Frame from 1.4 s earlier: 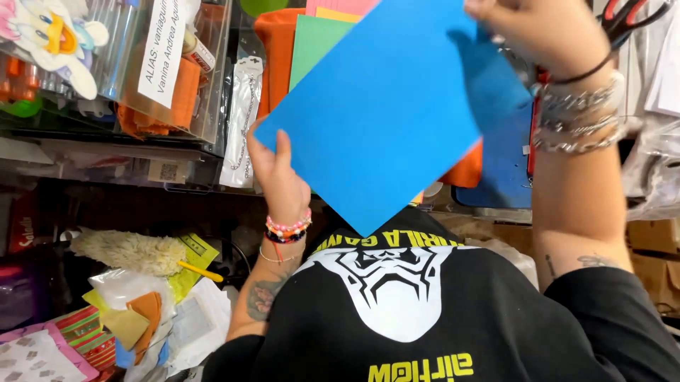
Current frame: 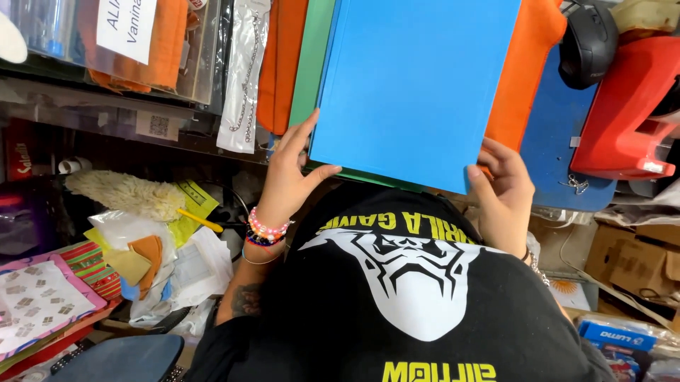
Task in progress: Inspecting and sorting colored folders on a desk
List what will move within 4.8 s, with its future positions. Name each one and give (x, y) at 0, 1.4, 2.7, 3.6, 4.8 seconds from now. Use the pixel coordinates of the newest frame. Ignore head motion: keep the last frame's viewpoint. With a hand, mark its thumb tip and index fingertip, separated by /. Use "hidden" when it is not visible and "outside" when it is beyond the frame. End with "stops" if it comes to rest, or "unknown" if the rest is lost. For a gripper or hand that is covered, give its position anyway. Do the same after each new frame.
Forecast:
bright blue folder: (412, 80) (359, 91) (309, 95) (358, 75) (327, 76)
bright blue folder: hidden outside (434, 55) (677, 77) (432, 76)
left hand: (337, 166)/(313, 111) outside (245, 125)/(234, 116) (291, 86)/(275, 64) (387, 187)/(353, 109)
right hand: (468, 172)/(483, 137) (497, 155)/(506, 143) (459, 139)/(463, 156) outside (489, 164)/(508, 129)

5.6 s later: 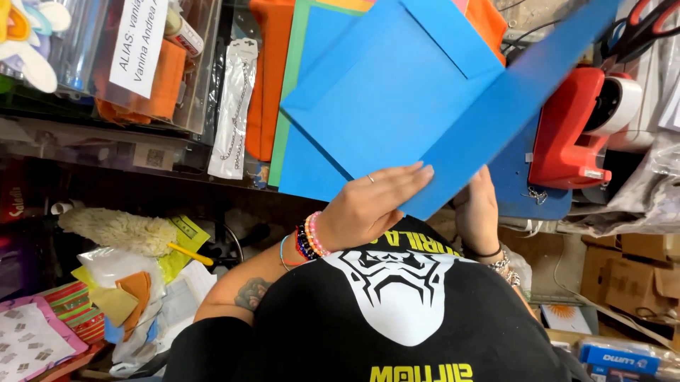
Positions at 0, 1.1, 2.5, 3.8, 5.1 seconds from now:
bright blue folder: (425, 106) (340, 130) (394, 127) (405, 124) (431, 73)
green folder: (291, 74) (291, 74) (297, 92) (308, 104) (449, 24)
pale blue folder: hidden hidden (311, 64) (317, 106) hidden
left hand: (408, 207)/(427, 177) (282, 142)/(245, 122) (316, 128)/(316, 111) (321, 43)/(318, 29) (279, 101)/(274, 82)
right hand: (476, 168)/(464, 146) (433, 179)/(431, 167) (440, 159)/(440, 155) (448, 161)/(454, 151) (461, 111)/(488, 95)

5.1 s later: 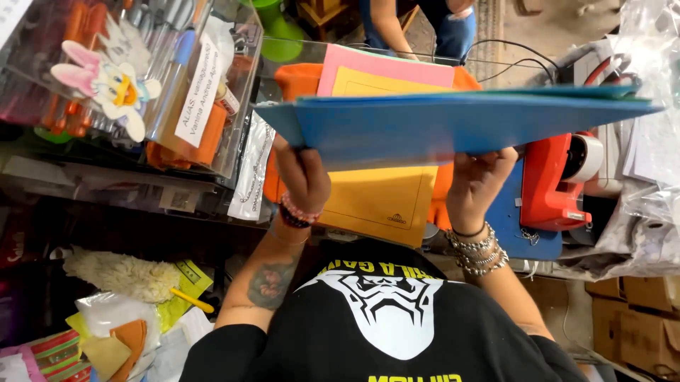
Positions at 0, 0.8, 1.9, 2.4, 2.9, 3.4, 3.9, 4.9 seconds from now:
bright blue folder: (436, 127) (423, 130) (385, 150) (386, 162) (388, 161) (457, 154) (503, 188) (500, 186)
green folder: (457, 92) (436, 98) hidden hidden hidden hidden hidden hidden
yellow folder: (377, 193) (377, 193) (377, 193) (377, 193) (377, 193) (377, 193) (380, 144) (381, 146)
left hand: (310, 148)/(306, 133) (324, 162)/(301, 145) (328, 145)/(320, 127) (335, 151)/(327, 137) (336, 150)/(327, 135) (339, 159)/(340, 151) (328, 160)/(320, 144) (324, 146)/(317, 133)
right hand: (462, 158)/(484, 145) (435, 161)/(486, 147) (432, 177)/(447, 159) (434, 183)/(441, 170) (434, 183)/(441, 170) (500, 187)/(518, 169) (550, 218)/(571, 207) (542, 217)/(563, 208)

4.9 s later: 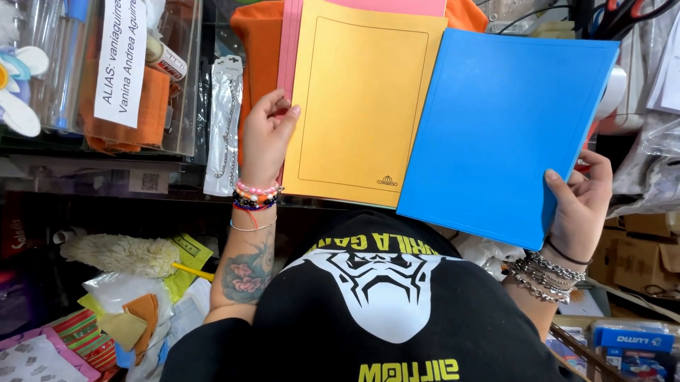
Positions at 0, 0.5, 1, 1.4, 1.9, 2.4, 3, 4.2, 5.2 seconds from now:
bright blue folder: (503, 138) (508, 135) (482, 110) (382, 133) (382, 131) (381, 130) (383, 125) (308, 88) (238, 90)
yellow folder: (361, 106) (307, 89) (337, 109) (381, 31) (381, 29) (380, 27) (385, 19) outside (270, 85)
pink folder with metal fastener: (290, 53) (290, 53) (290, 53) (290, 53) (290, 53) (290, 53) (290, 53) (290, 53) (358, 94)
left hand: (298, 109)/(288, 93) (248, 115)/(242, 98) (292, 130)/(294, 116) (321, 133)/(320, 124) (323, 135)/(322, 122) (324, 134)/(321, 122) (330, 146)/(323, 113) (250, 141)/(233, 123) (231, 180)/(200, 186)
right hand: (550, 170)/(574, 158) (556, 174)/(581, 159) (524, 156)/(548, 135) (439, 153)/(449, 138) (440, 150)/(447, 134) (439, 149)/(446, 133) (445, 152)/(450, 161) (364, 129)/(375, 88) (412, 180)/(417, 202)

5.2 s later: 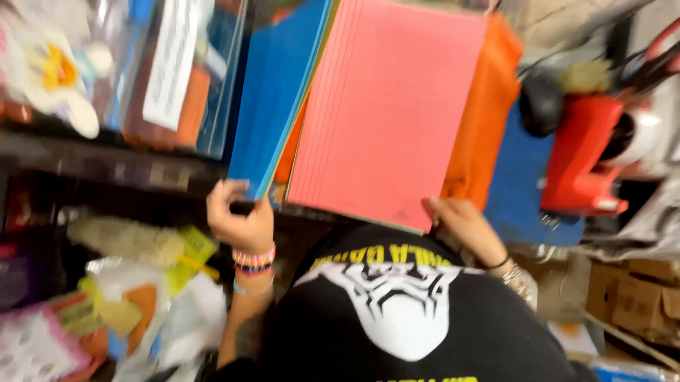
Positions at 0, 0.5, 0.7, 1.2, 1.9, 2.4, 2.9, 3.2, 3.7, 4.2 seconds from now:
bright blue folder: (276, 98) (274, 107) (285, 108) (296, 112) (303, 111) stops
yellow folder: (308, 95) (328, 101) (336, 104) (356, 110) hidden hidden hidden (316, 24) stops
pink folder with metal fastener: (388, 111) (393, 121) (421, 120) (446, 122) (456, 129) (454, 135) (456, 145) (456, 144) (460, 128) (454, 126)
left hand: (257, 184)/(228, 186) (256, 182)/(269, 167) (268, 186)/(290, 164) (297, 187)/(318, 167) (386, 226)/(375, 168) (387, 218)/(383, 175) (369, 193)/(375, 176) (352, 180)/(361, 170) (366, 182)/(365, 164) (372, 185)/(364, 154)
right hand: (432, 201)/(434, 223) (441, 186)/(435, 173) (470, 185)/(464, 174) (493, 197)/(493, 193) (480, 224)/(514, 195) (479, 225)/(519, 198) (409, 241)/(410, 211) (400, 241)/(394, 224) (546, 216)/(526, 191) (511, 216)/(527, 191)

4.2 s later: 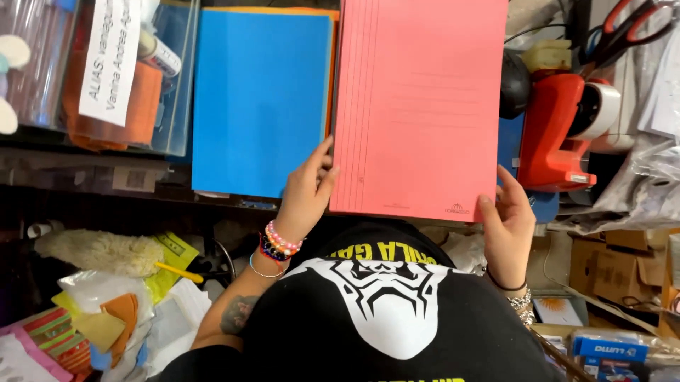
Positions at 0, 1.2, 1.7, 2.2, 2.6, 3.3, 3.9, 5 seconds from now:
pink folder with metal fastener: (419, 106) (334, 111) (337, 116) (338, 127) (337, 124) (340, 117) (339, 123) (335, 129)
left hand: (342, 173)/(332, 142) (307, 182)/(294, 161) (324, 183)/(299, 161) (326, 183)/(300, 161) (324, 180)/(298, 157) (324, 177)/(298, 154) (323, 178)/(306, 164) (323, 178)/(306, 165)
right hand: (482, 196)/(497, 170) (358, 199)/(353, 153) (340, 184)/(337, 146) (339, 183)/(336, 144) (338, 182)/(333, 145) (331, 171)/(331, 127) (331, 149)/(340, 102) (336, 146)/(339, 121)

